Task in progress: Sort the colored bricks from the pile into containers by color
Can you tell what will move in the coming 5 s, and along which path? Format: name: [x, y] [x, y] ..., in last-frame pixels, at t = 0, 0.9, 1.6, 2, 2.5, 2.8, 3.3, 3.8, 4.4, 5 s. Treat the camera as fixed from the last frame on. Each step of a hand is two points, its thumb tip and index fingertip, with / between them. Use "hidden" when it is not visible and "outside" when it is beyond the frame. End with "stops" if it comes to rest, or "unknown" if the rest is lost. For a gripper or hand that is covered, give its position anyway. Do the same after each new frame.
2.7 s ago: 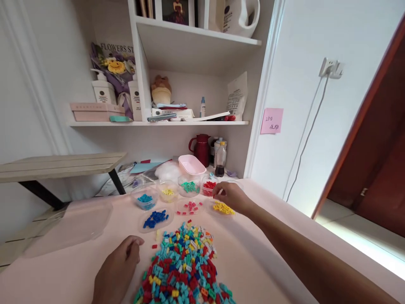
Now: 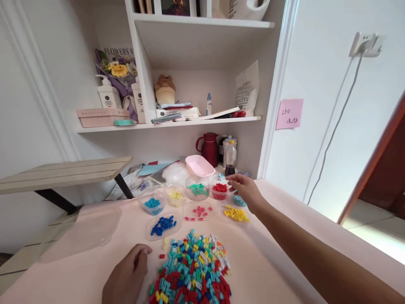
small white brick: hidden hidden hidden hidden hidden [223, 242] [224, 243] [226, 180] hidden hidden
right hand: [230, 182]/[226, 181] [232, 243]/[219, 244] [227, 251]/[213, 249] [229, 242]/[220, 244] [227, 245]/[220, 247] [230, 246]/[226, 247] [232, 246]/[228, 248] [229, 180]/[223, 180] [240, 279]/[220, 256] [224, 245]/[220, 252]

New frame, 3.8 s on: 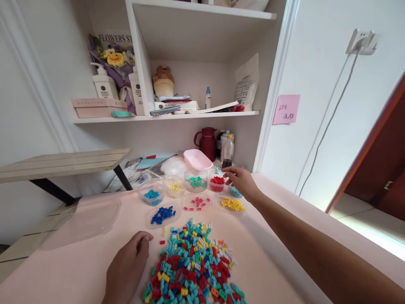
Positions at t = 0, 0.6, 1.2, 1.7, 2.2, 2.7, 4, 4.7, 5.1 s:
small orange brick: [221, 242] [221, 242] [221, 242] hidden hidden hidden [228, 232] [226, 175] hidden
right hand: [227, 173]/[221, 172] [236, 260]/[217, 241] [221, 231]/[218, 238] [226, 234]/[219, 234] [228, 247]/[223, 243] [225, 260]/[224, 255] [236, 234]/[233, 236] [229, 177]/[225, 176] [226, 231]/[224, 233]

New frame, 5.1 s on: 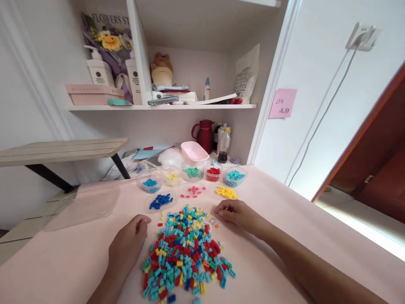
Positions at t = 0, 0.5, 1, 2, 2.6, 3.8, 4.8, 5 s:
right hand: [218, 215]/[216, 217] [240, 266]/[227, 255] [228, 258]/[222, 250] [228, 220]/[225, 226] [229, 241]/[222, 226] [226, 229]/[220, 227] [231, 237]/[221, 231] [232, 226]/[224, 221]

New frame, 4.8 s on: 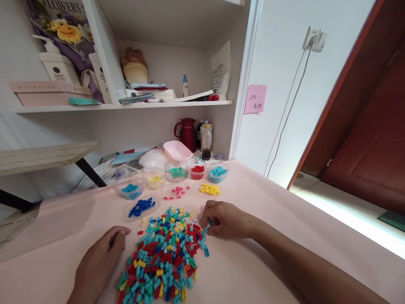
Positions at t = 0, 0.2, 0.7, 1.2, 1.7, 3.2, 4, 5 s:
small light blue brick: hidden hidden [208, 226] [208, 226] [205, 230] [209, 217] [216, 217] hidden
right hand: [214, 234]/[204, 230] [214, 223]/[206, 219] [219, 175]/[217, 173] [219, 178]/[216, 180] [211, 239]/[205, 231] [217, 216]/[211, 219] [224, 220]/[215, 220] [220, 200]/[217, 201]

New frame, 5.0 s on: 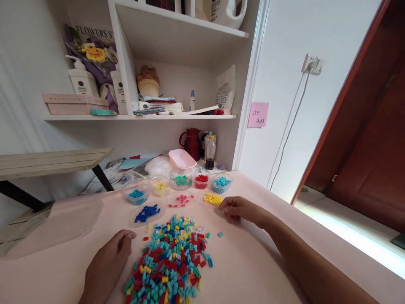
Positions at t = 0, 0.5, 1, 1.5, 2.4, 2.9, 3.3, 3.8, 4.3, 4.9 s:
small turquoise brick: [220, 235] [218, 235] [213, 231] [213, 230] [216, 216] [216, 182] hidden hidden hidden hidden
right hand: [224, 211]/[221, 212] [224, 239]/[221, 235] [218, 234]/[216, 233] [218, 235]/[215, 232] [219, 218]/[216, 218] [221, 185]/[216, 183] [208, 226]/[203, 225] [208, 226]/[201, 225] [209, 230]/[203, 228] [209, 235]/[205, 232]

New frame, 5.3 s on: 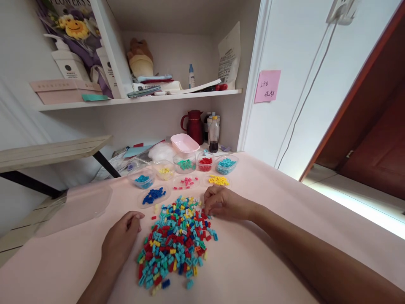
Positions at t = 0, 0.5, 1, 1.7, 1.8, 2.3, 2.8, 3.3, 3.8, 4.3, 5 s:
right hand: [209, 216]/[206, 217] [209, 210]/[199, 209] [208, 209]/[202, 209] [212, 200]/[209, 200] [212, 200]/[209, 201] [209, 150]/[207, 144] [217, 217]/[210, 212] [216, 215]/[210, 214] [221, 219]/[213, 215] [215, 225]/[206, 217] [211, 217]/[210, 213]

